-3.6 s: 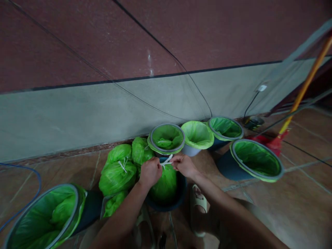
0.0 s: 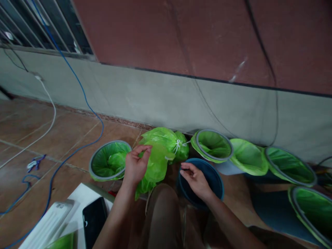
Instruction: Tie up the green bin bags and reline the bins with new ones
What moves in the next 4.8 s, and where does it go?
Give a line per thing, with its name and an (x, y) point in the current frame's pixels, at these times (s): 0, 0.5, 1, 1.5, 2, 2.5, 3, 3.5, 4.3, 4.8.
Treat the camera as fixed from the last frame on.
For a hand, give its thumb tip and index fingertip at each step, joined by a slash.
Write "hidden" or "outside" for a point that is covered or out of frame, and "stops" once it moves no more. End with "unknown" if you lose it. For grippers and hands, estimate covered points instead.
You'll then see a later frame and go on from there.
new empty green bin bag: (154, 166) (204, 154) (232, 194) (236, 202) (267, 204) (295, 212) outside outside outside hidden
left hand: (151, 150)/(153, 149) (175, 167)/(172, 159) (168, 168)/(162, 157) (176, 179)/(174, 167) (202, 220)/(184, 181) (214, 217)/(204, 184) (269, 242)/(242, 189) (252, 223)/(230, 186) (239, 223)/(224, 186) outside
right hand: (181, 171)/(181, 165) (211, 156)/(213, 148) (318, 202)/(299, 192) outside/(319, 199) unknown

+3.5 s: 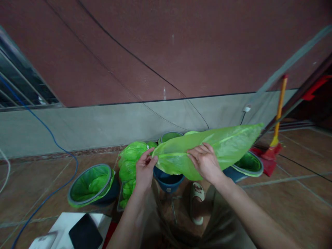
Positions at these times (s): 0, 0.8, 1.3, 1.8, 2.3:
new empty green bin bag: (205, 149) (192, 150) (215, 144) (229, 157) (214, 161)
left hand: (158, 157)/(154, 149) (154, 160)/(151, 151) (186, 160)/(180, 144) (190, 160)/(194, 158) (200, 174)/(196, 155)
right hand: (188, 155)/(186, 155) (236, 147)/(230, 137) (187, 159)/(183, 156) (196, 159)/(192, 156) (229, 133)/(228, 131)

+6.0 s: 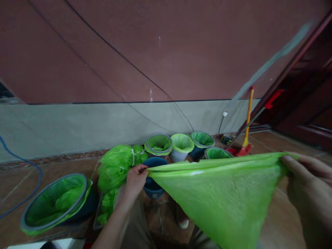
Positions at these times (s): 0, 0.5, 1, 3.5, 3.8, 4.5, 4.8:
new empty green bin bag: (223, 194) (192, 131) (155, 168) (140, 221) (142, 213) (141, 200) (144, 189)
left hand: (147, 171)/(149, 170) (125, 123)/(126, 120) (94, 167)/(94, 168) (100, 205)/(97, 204) unknown
right hand: (279, 155)/(283, 154) (269, 76)/(263, 75) (179, 211)/(178, 217) unknown

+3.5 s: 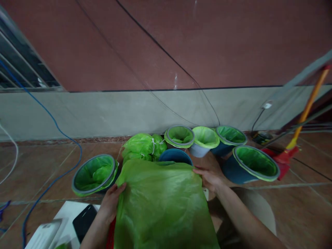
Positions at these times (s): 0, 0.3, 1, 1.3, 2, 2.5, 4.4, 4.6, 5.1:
new empty green bin bag: (163, 206) (166, 200) (166, 189) (170, 179) (160, 169) (166, 164) (179, 166) stops

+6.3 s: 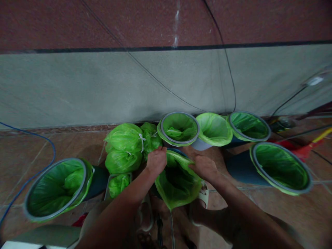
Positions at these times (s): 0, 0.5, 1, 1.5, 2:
new empty green bin bag: (177, 180) (181, 180) (182, 179) (182, 178) (185, 174)
right hand: (190, 163)/(192, 160) (189, 159)/(192, 163) (186, 166)/(186, 154) (184, 155)/(182, 155) (192, 163)/(191, 155)

